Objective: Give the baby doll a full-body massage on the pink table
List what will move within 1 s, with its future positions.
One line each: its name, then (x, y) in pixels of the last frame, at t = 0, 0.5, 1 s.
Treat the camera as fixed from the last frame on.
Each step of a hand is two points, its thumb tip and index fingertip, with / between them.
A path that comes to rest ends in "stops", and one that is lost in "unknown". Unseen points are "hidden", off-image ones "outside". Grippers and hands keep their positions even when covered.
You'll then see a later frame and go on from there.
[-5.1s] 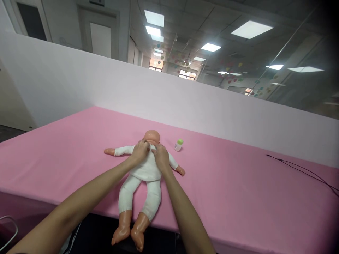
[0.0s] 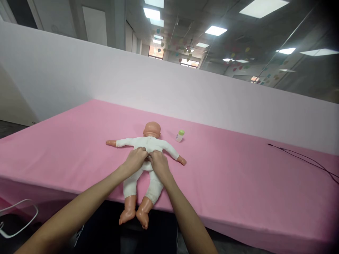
left hand: (147, 156)/(147, 160) (144, 165)/(143, 168) unknown

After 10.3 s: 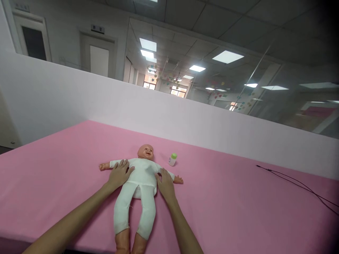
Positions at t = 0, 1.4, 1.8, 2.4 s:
left hand: (133, 169)/(131, 165) (141, 137)/(155, 137) (140, 133)/(149, 135) (145, 146)/(144, 146)
right hand: (156, 174)/(158, 170) (147, 143)/(150, 134) (142, 144)/(146, 135) (151, 148)/(149, 147)

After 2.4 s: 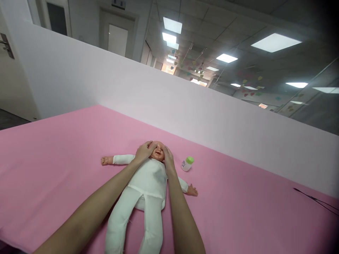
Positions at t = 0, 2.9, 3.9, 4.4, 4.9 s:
right hand: (163, 146)/(160, 145) (160, 160)/(164, 146) (188, 183)/(194, 193) (186, 173)/(185, 174) (155, 189)/(154, 184)

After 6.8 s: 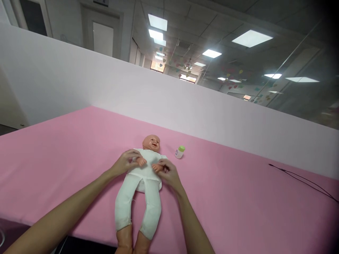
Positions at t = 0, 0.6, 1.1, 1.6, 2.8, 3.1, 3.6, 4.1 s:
left hand: (141, 161)/(142, 157) (139, 157)/(139, 153) (124, 141)/(124, 143) (141, 166)/(144, 162) (136, 151)/(136, 149) (120, 139)/(121, 143) (140, 162)/(143, 158) (114, 144)/(111, 147)
right hand: (158, 168)/(160, 165) (161, 165)/(165, 162) (179, 157)/(181, 160) (155, 173)/(158, 170) (168, 161)/(170, 158) (183, 157)/(183, 162) (156, 170)/(158, 165) (183, 164)/(184, 168)

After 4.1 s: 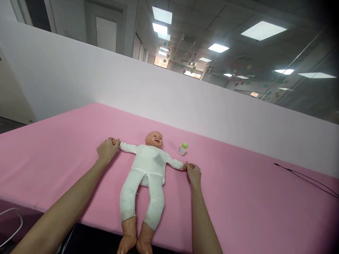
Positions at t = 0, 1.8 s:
left hand: (118, 140)/(115, 143) (156, 141)/(170, 139)
right hand: (186, 162)/(187, 166) (145, 145)/(148, 132)

